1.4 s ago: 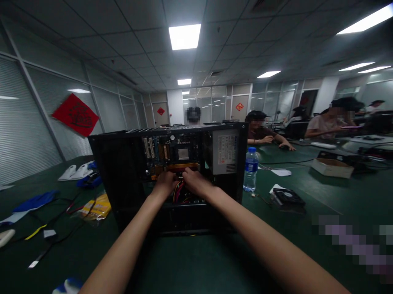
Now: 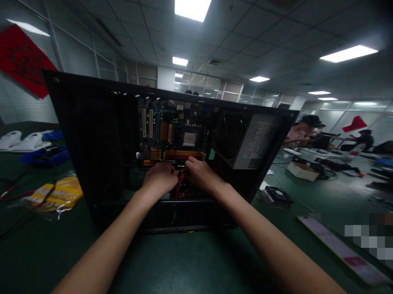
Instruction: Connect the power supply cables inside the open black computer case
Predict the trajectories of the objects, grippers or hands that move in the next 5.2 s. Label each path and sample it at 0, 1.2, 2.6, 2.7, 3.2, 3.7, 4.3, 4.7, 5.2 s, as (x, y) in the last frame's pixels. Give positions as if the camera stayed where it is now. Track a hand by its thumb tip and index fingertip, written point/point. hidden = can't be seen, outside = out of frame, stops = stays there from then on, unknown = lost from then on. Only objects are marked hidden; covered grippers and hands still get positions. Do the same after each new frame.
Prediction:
multicolored power cable bundle: (180, 182) (181, 181) (190, 183) (191, 181) (183, 167) (195, 190) (192, 183) (190, 178) (192, 177)
left hand: (178, 172)/(177, 178) (178, 170)/(175, 171) (187, 175)/(181, 179) (190, 174)/(183, 177) (171, 180)/(177, 174) (203, 174)/(204, 159) (186, 165)/(194, 152) (177, 164)/(185, 162) (193, 163)/(193, 159)
right hand: (187, 171)/(186, 170) (195, 169)/(190, 170) (193, 186)/(191, 188) (192, 181)/(190, 183) (199, 165)/(195, 156) (192, 183)/(187, 164) (201, 169)/(195, 161) (204, 164)/(194, 154) (201, 162)/(193, 155)

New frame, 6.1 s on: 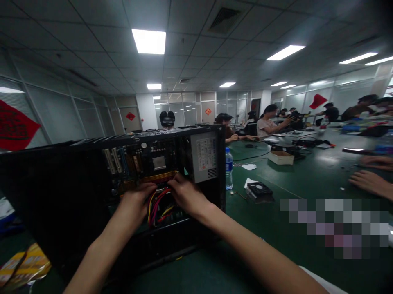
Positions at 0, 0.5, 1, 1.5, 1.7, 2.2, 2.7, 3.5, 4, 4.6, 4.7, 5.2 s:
left hand: (152, 196)/(162, 192) (153, 198)/(158, 196) (153, 201)/(147, 213) (155, 202)/(152, 212) (154, 201)/(152, 208) (154, 199)/(152, 208) (155, 200)/(152, 208) (154, 201)/(153, 208) (154, 201)/(155, 207) stops
right hand: (173, 189)/(168, 188) (177, 194)/(173, 195) (177, 195)/(173, 195) (177, 194)/(173, 195) (177, 194)/(173, 195) (176, 195)/(173, 195) (176, 194)/(172, 196) (175, 196)/(172, 198) (168, 192)/(167, 192) stops

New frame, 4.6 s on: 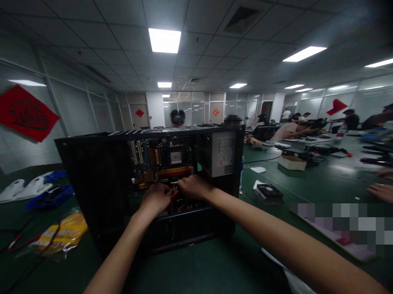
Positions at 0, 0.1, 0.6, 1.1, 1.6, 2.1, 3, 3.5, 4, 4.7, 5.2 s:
multicolored power cable bundle: (174, 198) (174, 198) (173, 199) (174, 198) (175, 192) (180, 191) (181, 196) (166, 182) (184, 192) (201, 194) (200, 188)
left hand: (170, 193)/(172, 196) (170, 192)/(173, 196) (169, 193)/(172, 196) (171, 191)/(172, 194) (176, 189)/(170, 190) (177, 194)/(176, 194) (180, 190)/(177, 195) (159, 196)/(163, 180) (188, 198)/(181, 192) (196, 198)/(197, 176) (175, 176)/(176, 166)
right hand: (183, 186)/(182, 186) (183, 186)/(182, 186) (182, 185)/(181, 185) (180, 184)/(179, 183) (185, 183)/(183, 183) (185, 196)/(184, 198) (183, 199)/(185, 201) (183, 174)/(181, 178) (185, 183)/(175, 168) (192, 185)/(183, 177) (199, 173)/(193, 166)

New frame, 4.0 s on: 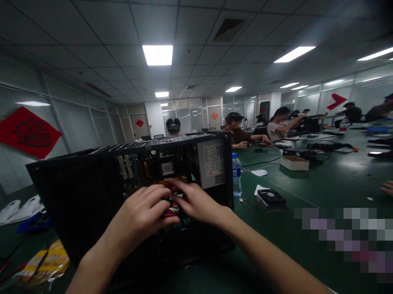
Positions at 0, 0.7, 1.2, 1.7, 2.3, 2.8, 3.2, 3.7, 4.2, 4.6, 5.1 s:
multicolored power cable bundle: (172, 209) (187, 213) (184, 206) (174, 208) (167, 213) (171, 209) (171, 212) (172, 212) (171, 213) (173, 215) (170, 211)
left hand: (175, 216)/(167, 210) (183, 217)/(180, 193) (158, 193)/(160, 182) (162, 194)/(166, 187) (162, 205)/(168, 204) (164, 197)/(163, 211) (165, 201)/(163, 215) (164, 203)/(163, 216) (164, 205)/(161, 216) (164, 205)/(163, 214) (164, 201)/(167, 210)
right hand: (174, 198)/(163, 183) (178, 202)/(168, 193) (183, 189)/(176, 182) (181, 187)/(176, 184) (183, 198)/(179, 198) (185, 200)/(181, 198) (185, 201)/(182, 199) (186, 202)/(182, 200) (185, 204)/(182, 200) (184, 207)/(183, 202) (178, 197)/(175, 199)

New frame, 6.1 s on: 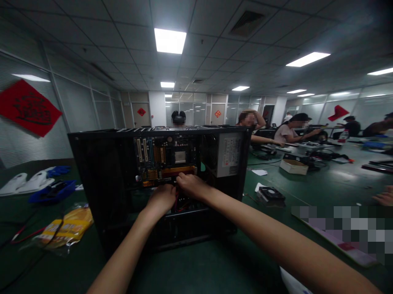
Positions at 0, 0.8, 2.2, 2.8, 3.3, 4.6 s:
multicolored power cable bundle: (177, 198) (182, 196) (180, 179) (192, 187) hidden (182, 193)
left hand: (175, 188)/(175, 196) (179, 187)/(175, 188) (178, 190)/(180, 178) (200, 193)/(191, 193) (228, 228)/(217, 222) (179, 180)/(185, 171)
right hand: (182, 184)/(180, 184) (189, 199)/(190, 203) (191, 180)/(190, 171) (188, 185)/(179, 176) (194, 209)/(180, 207) (190, 177)/(182, 171)

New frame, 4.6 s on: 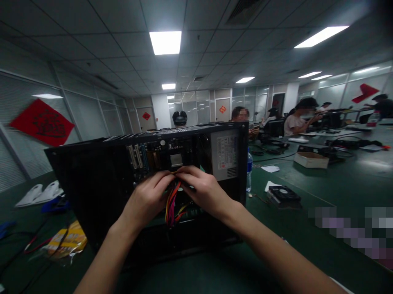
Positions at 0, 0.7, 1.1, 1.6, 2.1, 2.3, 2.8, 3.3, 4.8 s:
left hand: (171, 188)/(176, 177) (172, 187)/(177, 184) (167, 190)/(168, 192) (174, 196)/(171, 205) (172, 197)/(170, 203) (172, 196)/(170, 206) (171, 199)/(169, 207) (170, 200)/(167, 210) (172, 196)/(174, 203)
right hand: (182, 184)/(172, 178) (188, 189)/(185, 190) (192, 189)/(189, 191) (192, 189)/(190, 191) (190, 190)/(189, 191) (191, 191)/(190, 191) (190, 191)/(189, 192) (191, 192)/(190, 192) (181, 190)/(181, 190)

